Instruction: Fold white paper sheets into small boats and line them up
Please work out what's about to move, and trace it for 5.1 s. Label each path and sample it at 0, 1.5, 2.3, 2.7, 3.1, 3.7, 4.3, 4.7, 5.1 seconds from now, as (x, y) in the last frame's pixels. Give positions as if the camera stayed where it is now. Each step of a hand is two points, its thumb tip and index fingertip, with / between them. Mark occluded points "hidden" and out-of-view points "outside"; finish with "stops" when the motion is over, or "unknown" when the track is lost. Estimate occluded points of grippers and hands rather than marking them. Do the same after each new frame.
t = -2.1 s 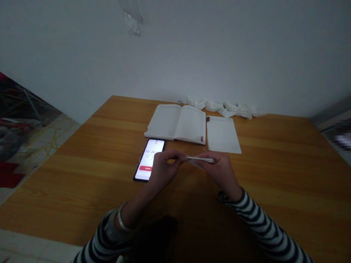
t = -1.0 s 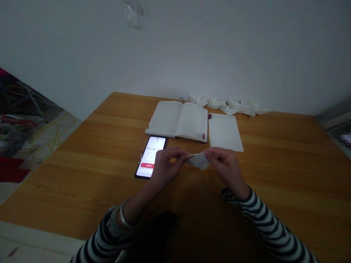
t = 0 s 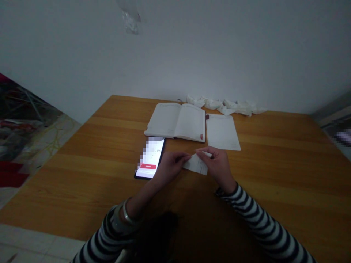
folded white paper sheet: (197, 163) (198, 161) (197, 157) (197, 159) (197, 159) (193, 152) (192, 151) (192, 148) (192, 148)
left hand: (190, 158)/(192, 162) (189, 156)/(190, 154) (192, 161)/(191, 149) (191, 163)/(189, 152) (191, 162)/(188, 152) (188, 155)/(188, 152) (185, 156)/(185, 156) (190, 154)/(182, 159) (191, 154)/(180, 151)
right hand: (197, 152)/(195, 152) (196, 163)/(193, 153) (197, 157)/(195, 149) (196, 157)/(201, 152) (197, 156)/(199, 155) (199, 167)/(192, 148) (193, 158)/(195, 157) (199, 150)/(198, 155) (198, 148)/(200, 149)

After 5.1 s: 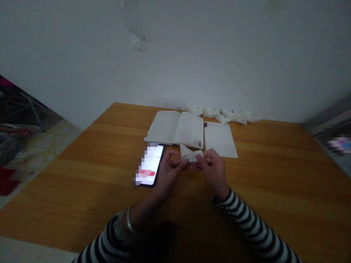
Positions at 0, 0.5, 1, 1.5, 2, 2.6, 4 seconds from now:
folded white paper sheet: (190, 155) (185, 157) (186, 157) (195, 159) (189, 159) (191, 164) (188, 166)
left hand: (189, 161)/(179, 158) (189, 161)/(185, 159) (183, 154)/(186, 158) (192, 169)/(192, 156) (187, 158)/(188, 164) (188, 161)/(193, 160) (183, 159)/(187, 160)
right hand: (197, 155)/(199, 156) (191, 162)/(190, 166) (192, 163)/(190, 168) (200, 155)/(197, 160) (195, 158)/(196, 166) (197, 161)/(192, 161) (195, 162)/(188, 163)

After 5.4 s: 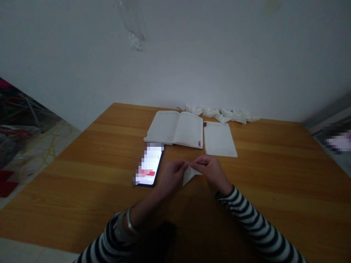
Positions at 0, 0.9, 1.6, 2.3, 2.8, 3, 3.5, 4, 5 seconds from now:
folded white paper sheet: (190, 173) (192, 161) (190, 163) (192, 166) (197, 161) (199, 160) (196, 164) (197, 163) (195, 160)
left hand: (188, 164)/(187, 173) (195, 170)/(194, 161) (187, 167)/(191, 159) (186, 158)/(183, 156) (186, 161)/(188, 158) (186, 164)/(191, 160) (185, 172)/(190, 174) (192, 167)/(193, 173) (191, 164)/(186, 165)
right hand: (189, 165)/(192, 166) (192, 159)/(193, 160) (191, 163)/(190, 162) (190, 163)/(191, 162) (189, 162)/(189, 167) (191, 161)/(191, 166) (192, 167)/(192, 170) (192, 161)/(196, 176) (194, 162)/(196, 167)

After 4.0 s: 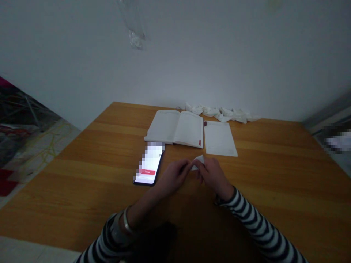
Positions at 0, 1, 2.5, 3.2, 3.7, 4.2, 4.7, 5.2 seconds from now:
folded white paper sheet: (197, 162) (196, 160) (195, 162) (196, 163) (197, 168) (191, 162) (191, 158) (188, 156)
left hand: (193, 166)/(194, 173) (192, 163)/(187, 164) (190, 161)/(189, 171) (196, 164)/(199, 162) (201, 170)/(201, 161) (195, 165)/(191, 159) (190, 163)/(187, 165) (186, 157)/(180, 161)
right hand: (193, 160)/(197, 175) (194, 161)/(196, 166) (191, 160)/(190, 170) (200, 157)/(199, 144) (199, 159)/(190, 148) (194, 158)/(188, 154) (194, 158)/(194, 152) (194, 160)/(195, 153)

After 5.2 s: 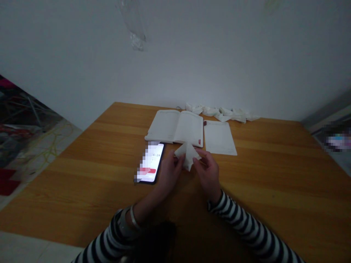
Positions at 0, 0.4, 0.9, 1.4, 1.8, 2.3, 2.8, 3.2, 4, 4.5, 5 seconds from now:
left hand: (185, 156)/(180, 159) (182, 153)/(178, 146) (186, 156)/(183, 151) (186, 155)/(187, 148) (190, 166)/(187, 153) (187, 159)/(185, 154) (188, 159)/(185, 154) (190, 161)/(186, 154) (188, 157)/(186, 156) (187, 157)/(186, 157) (183, 152)/(181, 154)
right hand: (194, 158)/(195, 152) (199, 153)/(193, 152) (199, 152)/(198, 143) (200, 151)/(199, 140) (197, 166)/(193, 149) (198, 168)/(193, 149) (195, 167)/(192, 148) (192, 163)/(193, 145) (190, 163)/(192, 147) (191, 162)/(191, 153) (200, 153)/(198, 154)

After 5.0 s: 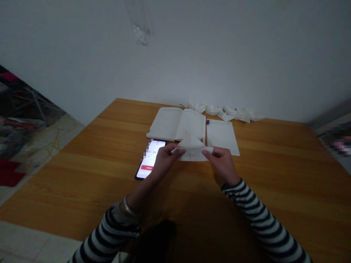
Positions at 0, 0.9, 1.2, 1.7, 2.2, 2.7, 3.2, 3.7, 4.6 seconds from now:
folded white paper sheet: (192, 148) (193, 153) (194, 151) (193, 147) (194, 148) (193, 151) (192, 153) (194, 153) (198, 163)
left hand: (185, 150)/(183, 152) (190, 154)/(182, 144) (180, 145)/(181, 140) (180, 147)/(175, 139) (183, 149)/(181, 149) (181, 148)/(179, 148) (184, 152)/(185, 149) (184, 153)/(186, 151) (194, 159)/(191, 150)
right hand: (202, 152)/(200, 153) (199, 154)/(204, 154) (206, 149)/(206, 137) (204, 151)/(204, 143) (206, 151)/(205, 144) (201, 151)/(200, 156) (201, 156)/(198, 151) (204, 153)/(201, 153) (202, 152)/(199, 148)

